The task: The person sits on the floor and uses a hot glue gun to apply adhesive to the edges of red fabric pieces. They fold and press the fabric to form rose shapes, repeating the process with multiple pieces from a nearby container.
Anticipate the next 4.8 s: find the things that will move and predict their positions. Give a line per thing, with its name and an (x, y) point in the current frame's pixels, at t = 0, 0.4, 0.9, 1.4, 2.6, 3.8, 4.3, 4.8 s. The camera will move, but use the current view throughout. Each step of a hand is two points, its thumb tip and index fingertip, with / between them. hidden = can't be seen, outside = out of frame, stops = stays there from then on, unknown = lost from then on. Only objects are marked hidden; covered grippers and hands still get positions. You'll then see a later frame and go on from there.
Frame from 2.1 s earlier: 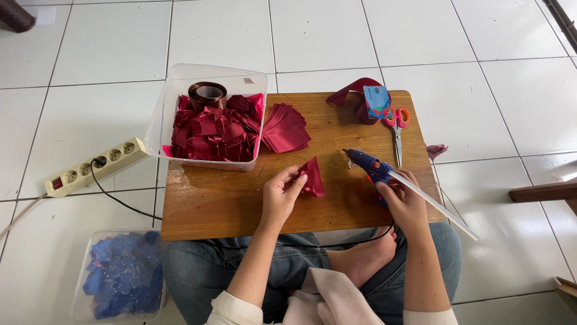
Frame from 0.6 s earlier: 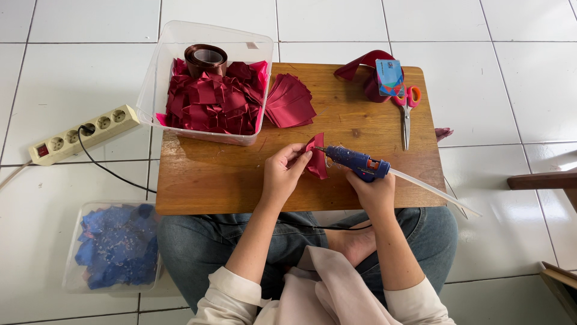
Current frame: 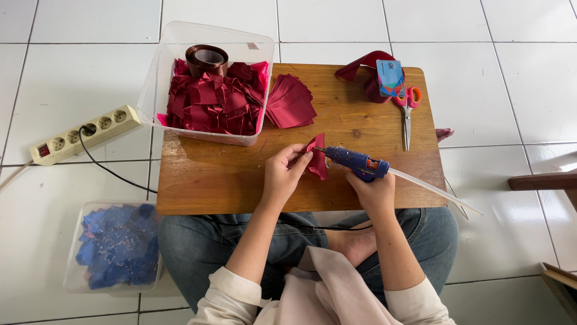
blue hot glue gun: (359, 163) (359, 163) (367, 162) (371, 161) (368, 174) (381, 147) stops
folded red satin petal: (316, 156) (316, 157) (316, 156) (317, 157) (314, 154) (316, 152) (315, 151) (328, 143)
left hand: (312, 152)/(311, 148) (311, 153)/(311, 149) (310, 152)/(311, 149) (311, 153)/(310, 149) (307, 151)/(307, 147) (306, 151)/(306, 147) (307, 151)/(305, 145) (324, 164)/(334, 160)
right hand: (347, 170)/(362, 186) (349, 170)/(365, 186) (354, 169)/(371, 185) (357, 171)/(375, 185) (356, 182)/(376, 197) (363, 162)/(406, 150) (320, 171)/(335, 147) (333, 166)/(350, 155)

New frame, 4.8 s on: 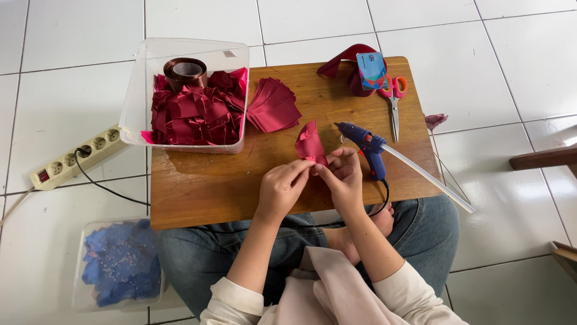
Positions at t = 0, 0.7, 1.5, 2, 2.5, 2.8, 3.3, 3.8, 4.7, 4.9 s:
folded red satin petal: (310, 144) (304, 145) (305, 144) (303, 146) (302, 150) (302, 149) (305, 146) (319, 182) (316, 147) (316, 148)
left hand: (308, 166)/(317, 161) (310, 167)/(309, 163) (305, 165)/(301, 163) (302, 161)/(274, 149) (299, 161)/(269, 149) (298, 161)/(269, 150) (301, 161)/(271, 134) (305, 184)/(287, 133) (310, 168)/(312, 164) (312, 168)/(312, 165)
right hand: (318, 166)/(335, 154) (317, 168)/(321, 162) (310, 163)/(317, 164) (305, 160)/(321, 155) (300, 162)/(319, 149) (300, 164)/(319, 147) (325, 159)/(329, 141) (369, 155)/(314, 167) (328, 165)/(330, 147) (318, 169)/(322, 160)

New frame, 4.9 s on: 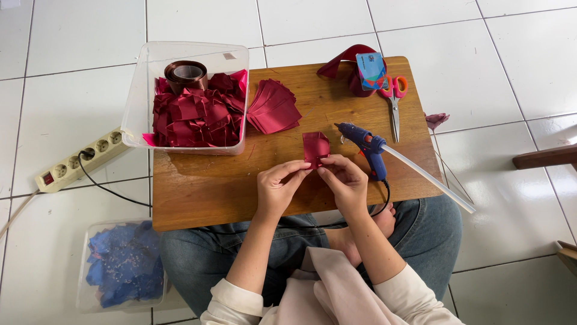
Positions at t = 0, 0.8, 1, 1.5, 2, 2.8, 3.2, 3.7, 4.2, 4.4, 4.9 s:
folded red satin petal: (316, 149) (320, 149) (319, 151) (316, 155) (316, 154) (309, 158) (312, 163) (306, 151) (171, 100) hidden hidden
left hand: (311, 168)/(312, 165) (315, 170)/(310, 166) (314, 170)/(306, 161) (313, 169)/(294, 152) (316, 172)/(294, 151) (304, 166)/(298, 141) (304, 161)/(303, 162) (295, 156)/(295, 155) (189, 104)/(168, 92) (198, 109)/(189, 105) (230, 104)/(219, 86)
right hand: (318, 170)/(321, 160) (318, 167)/(324, 168) (318, 167)/(325, 168) (321, 165)/(331, 168) (323, 164)/(337, 166) (316, 167)/(331, 155) (322, 166)/(334, 152) (332, 160)/(338, 144) (338, 157)/(333, 147) (336, 158)/(329, 151) (333, 160)/(325, 156)

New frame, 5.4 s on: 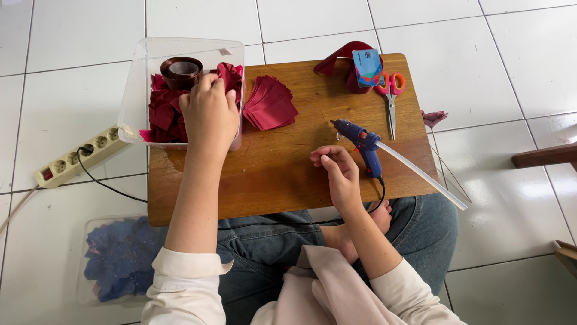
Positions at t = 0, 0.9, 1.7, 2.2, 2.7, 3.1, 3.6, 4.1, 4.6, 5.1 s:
blue hot glue gun: (362, 139) (362, 139) (362, 139) (362, 139) (362, 139) (361, 141) (361, 145) (353, 150) (353, 150) (351, 158)
red satin rectangle: (272, 111) (272, 111) (274, 110) (310, 155) (299, 154) (297, 159) (295, 158) (295, 159) (295, 160) (288, 151)
left hand: (233, 94)/(225, 84) (272, 103)/(254, 110) (276, 126)/(285, 116) (297, 166)/(307, 164) (289, 153)/(283, 135) (289, 151)/(288, 148) (287, 151)/(286, 150) (288, 152)/(286, 149) (288, 152)/(286, 150) (274, 148)/(275, 146)
right hand: (323, 157)/(319, 153) (316, 161)/(317, 156) (321, 160)/(318, 152) (317, 162)/(320, 151) (346, 169)/(353, 174) (348, 157)/(363, 147) (349, 156)/(356, 161) (340, 157)/(351, 163) (341, 158)/(351, 165) (334, 165)/(345, 171)

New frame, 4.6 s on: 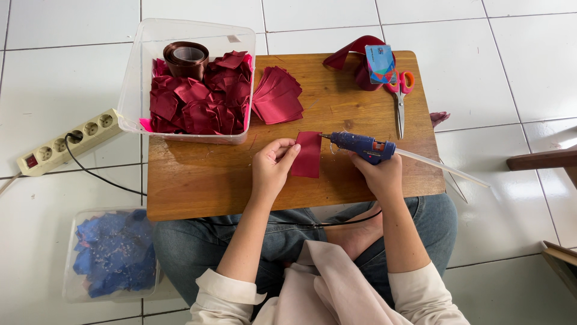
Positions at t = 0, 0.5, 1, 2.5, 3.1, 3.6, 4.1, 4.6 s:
blue hot glue gun: (364, 146) (365, 155) (362, 161) (376, 139) stops
red satin rectangle: (307, 154) (299, 145) (296, 144) (300, 146) (306, 154) (316, 143) (318, 138) (319, 135)
left hand: (299, 146)/(296, 144) (284, 141)/(285, 140) (283, 140)/(284, 139) (287, 142)/(288, 141) (295, 148)/(295, 146) (306, 155)/(299, 137) (308, 155)/(305, 152) (315, 161)/(310, 148)
right hand: (350, 154)/(360, 162) (345, 161)/(356, 168) (347, 168)/(358, 173) (354, 156)/(389, 139) (327, 172)/(321, 162) (323, 162)/(322, 159) (322, 157)/(326, 153) (316, 152)/(324, 149)

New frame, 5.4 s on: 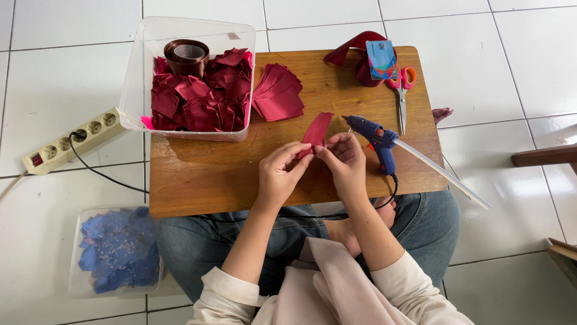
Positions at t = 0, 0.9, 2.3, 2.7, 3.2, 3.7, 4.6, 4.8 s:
red satin rectangle: (316, 134) (310, 147) (308, 171) (307, 171) (307, 173) (308, 173) (310, 178) (316, 152)
left hand: (311, 155)/(311, 145) (307, 149)/(302, 137) (307, 148)/(309, 154) (305, 147)/(307, 159) (303, 149)/(305, 156) (310, 152)/(311, 152) (315, 156)/(314, 157) (306, 149)/(311, 137)
right hand: (317, 147)/(328, 142) (314, 159)/(317, 162) (321, 157)/(316, 153) (321, 160)/(311, 156) (321, 161)/(308, 162) (311, 162)/(312, 162) (316, 160)/(318, 168) (330, 150)/(327, 150)

